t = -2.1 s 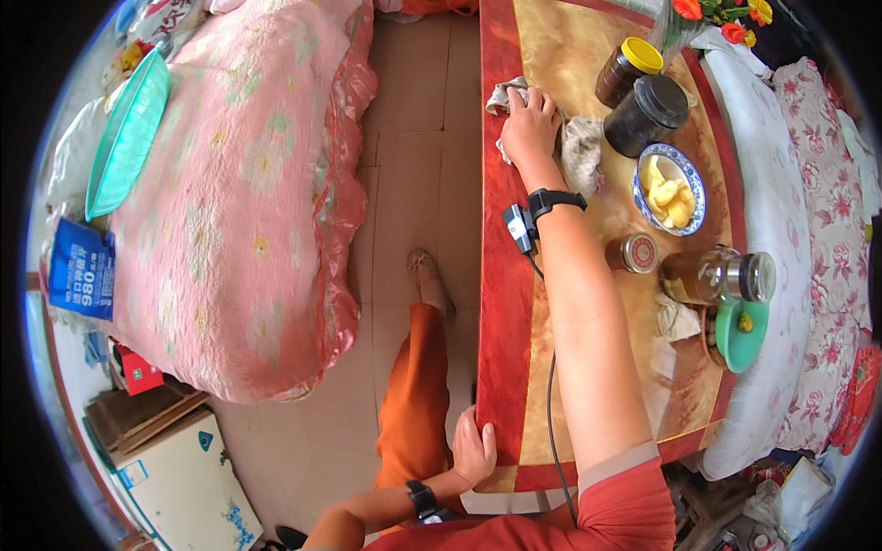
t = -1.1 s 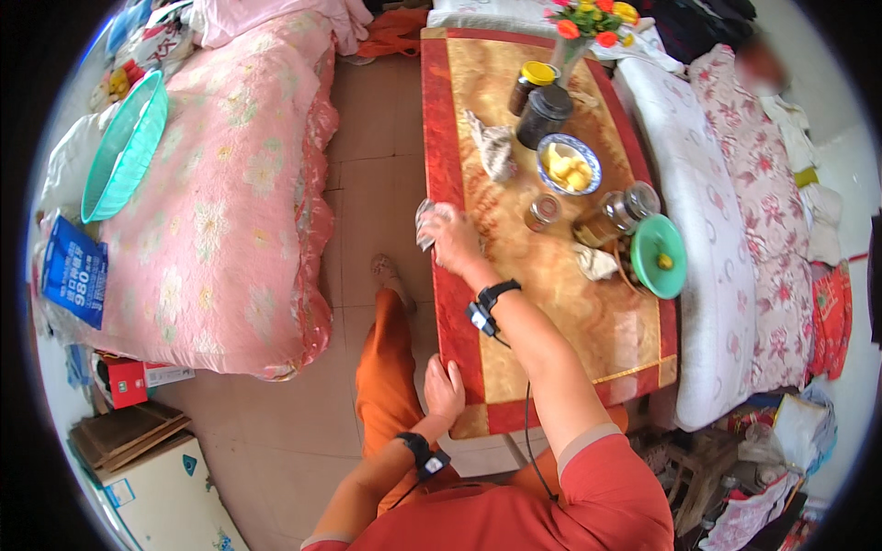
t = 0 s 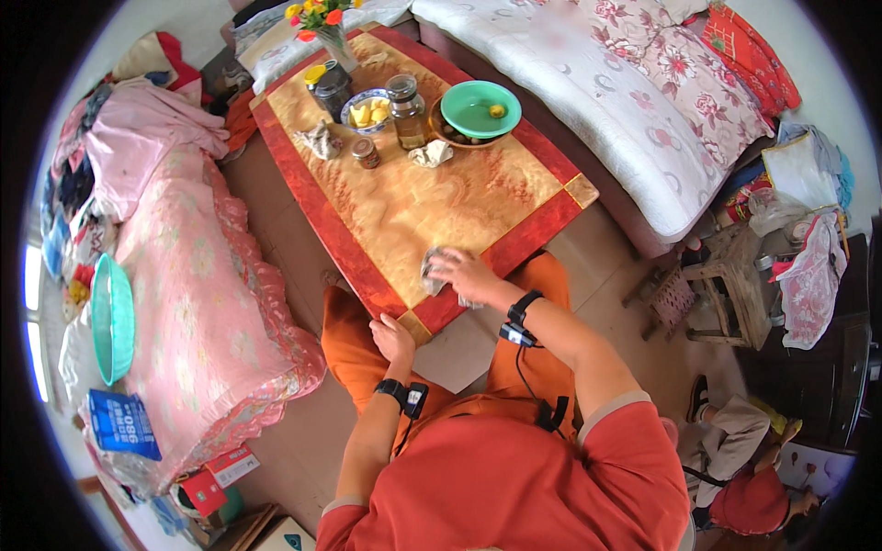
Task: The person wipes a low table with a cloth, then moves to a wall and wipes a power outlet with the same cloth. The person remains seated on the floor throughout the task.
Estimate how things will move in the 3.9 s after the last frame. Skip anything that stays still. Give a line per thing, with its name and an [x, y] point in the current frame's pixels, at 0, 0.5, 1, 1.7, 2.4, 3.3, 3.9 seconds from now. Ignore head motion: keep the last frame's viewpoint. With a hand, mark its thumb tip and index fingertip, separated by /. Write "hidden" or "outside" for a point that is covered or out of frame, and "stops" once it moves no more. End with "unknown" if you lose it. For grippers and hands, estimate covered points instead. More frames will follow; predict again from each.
grey-beige wiping cloth: [441, 273] [512, 175] [553, 161] [600, 200] [432, 260] [448, 219] [444, 217]
right hand: [456, 280]/[429, 274] [517, 178]/[514, 159] [553, 165]/[560, 147] [602, 194]/[611, 190] [445, 288]/[426, 262] [452, 245]/[446, 216] [448, 239]/[441, 212]

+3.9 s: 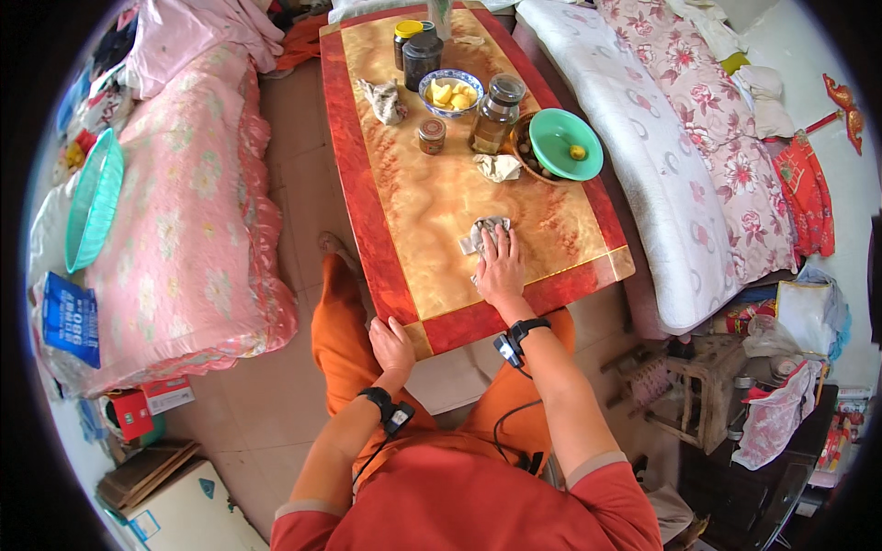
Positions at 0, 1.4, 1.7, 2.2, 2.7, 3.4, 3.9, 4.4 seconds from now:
grey-beige wiping cloth: [487, 236] [476, 200] [459, 236] [422, 309] [401, 315] [399, 333] [472, 299] [519, 243]
left hand: [392, 318]/[384, 322] [393, 316]/[386, 322] [394, 313]/[386, 320] [394, 306]/[386, 312] [372, 311]/[385, 306] [366, 318]/[387, 317] [373, 314]/[392, 319] [382, 309]/[390, 317]
right hand: [481, 259]/[486, 229] [468, 221]/[475, 196] [450, 263]/[459, 236] [422, 340]/[418, 312] [404, 344]/[394, 319] [417, 357]/[398, 349] [482, 310]/[469, 306] [516, 259]/[514, 238]

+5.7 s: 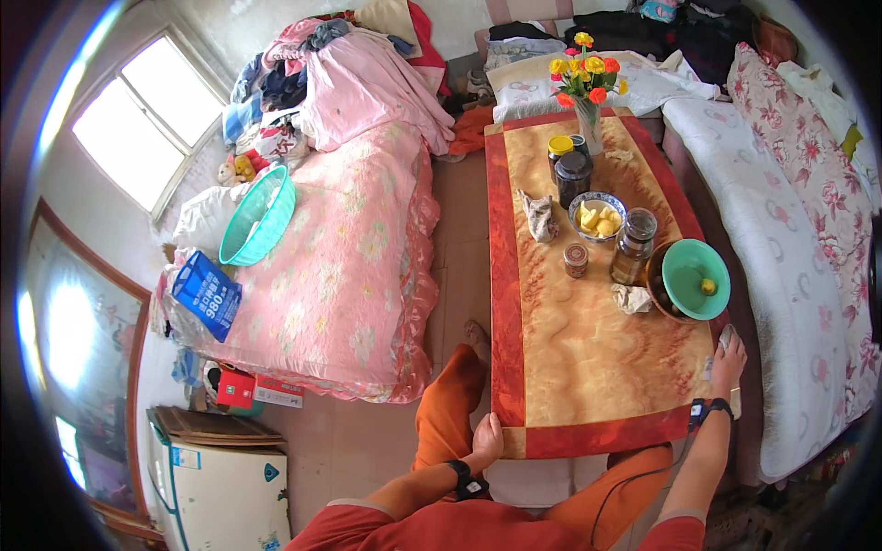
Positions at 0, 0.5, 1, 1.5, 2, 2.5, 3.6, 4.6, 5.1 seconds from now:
grey-beige wiping cloth: [721, 350] [728, 399] [691, 411] [603, 393] [562, 388] [557, 405] [465, 349] [410, 208] [428, 153]
left hand: [493, 414]/[495, 420] [503, 409]/[505, 416] [505, 408]/[507, 416] [505, 406]/[507, 414] [501, 410]/[502, 418] [501, 435]/[497, 440] [413, 346]/[414, 377] [404, 199]/[416, 212] [420, 141]/[428, 152]
right hand: [723, 344]/[734, 329] [734, 393]/[751, 388] [698, 405]/[716, 414] [580, 399]/[604, 383] [542, 410]/[556, 389] [543, 432]/[544, 408] [464, 328]/[451, 347] [448, 185]/[448, 193] [467, 138]/[462, 141]

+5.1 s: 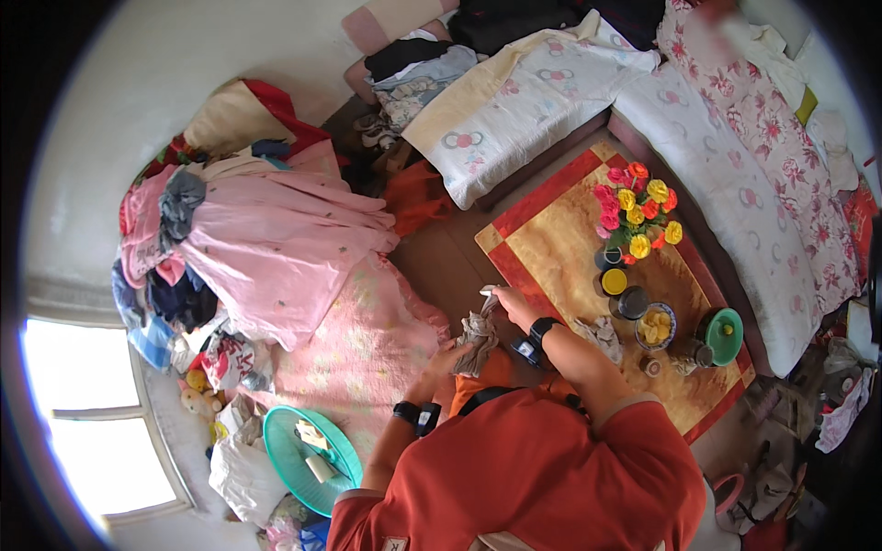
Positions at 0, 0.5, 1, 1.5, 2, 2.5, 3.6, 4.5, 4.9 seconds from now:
grey-beige wiping cloth: [475, 340] [429, 242] [434, 184] [484, 111] [511, 83] [552, 65] [553, 59] [562, 61] [562, 53]
left hand: [470, 344]/[477, 341] [414, 245]/[414, 245] [418, 180]/[426, 184] [471, 96]/[482, 105] [510, 67]/[513, 81] [543, 65]/[539, 60] [534, 59]/[534, 66] [549, 54]/[547, 58] [547, 50]/[546, 53]
right hand: [491, 290]/[486, 293] [461, 210]/[460, 217] [468, 152]/[462, 160] [512, 88]/[512, 94] [513, 74]/[506, 73] [540, 60]/[547, 73] [539, 49]/[541, 60] [549, 58]/[553, 67] [551, 46]/[554, 54]

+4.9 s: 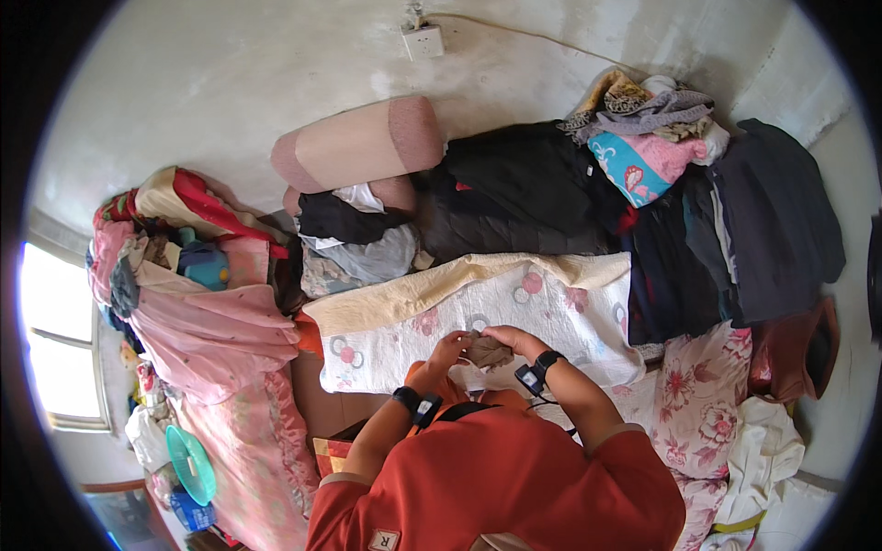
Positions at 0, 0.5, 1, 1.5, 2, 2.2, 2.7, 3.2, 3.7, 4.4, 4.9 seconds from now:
grey-beige wiping cloth: [487, 351] [484, 306] [490, 265] [456, 205] [436, 154] [421, 143] [418, 146] [416, 147] [420, 145] [424, 102] [439, 77]
left hand: [469, 340]/[472, 335] [464, 279]/[471, 279] [478, 233]/[491, 246] [448, 192]/[461, 195] [421, 145]/[433, 142] [408, 132]/[420, 130] [407, 132]/[421, 131] [405, 132]/[418, 131] [407, 131]/[420, 131] [412, 97]/[415, 92] [433, 72]/[429, 70]
right hand: [482, 333]/[478, 344] [492, 288]/[483, 299] [492, 237]/[484, 250] [467, 204]/[471, 203] [471, 141]/[474, 136] [466, 133]/[472, 129] [459, 133]/[468, 132] [454, 135]/[460, 136] [465, 141]/[470, 141] [454, 56]/[460, 56] [438, 28]/[444, 26]

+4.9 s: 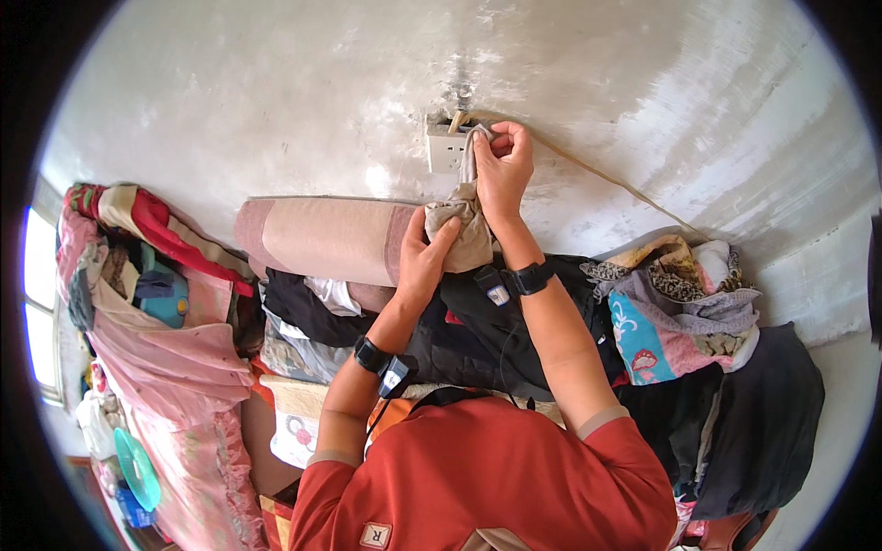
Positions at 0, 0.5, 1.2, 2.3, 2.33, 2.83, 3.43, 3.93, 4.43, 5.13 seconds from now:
grey-beige wiping cloth: [462, 225] [458, 229] [468, 217] [463, 206] [464, 206] [465, 210] [467, 206] [456, 187] [450, 189] [433, 212]
left hand: [455, 220]/[450, 203] [454, 217]/[449, 203] [460, 208]/[462, 202] [454, 198]/[452, 188] [454, 198]/[452, 188] [457, 201]/[454, 189] [455, 198]/[456, 189] [457, 193]/[443, 180] [454, 200]/[437, 181] [437, 218]/[428, 200]
right hand: [480, 132]/[491, 132] [476, 138]/[481, 135] [482, 131]/[494, 132] [490, 123]/[502, 135] [491, 123]/[503, 134] [502, 131]/[507, 135] [515, 143]/[522, 130] [497, 141]/[500, 129] [484, 146]/[484, 139] [465, 185]/[459, 177]

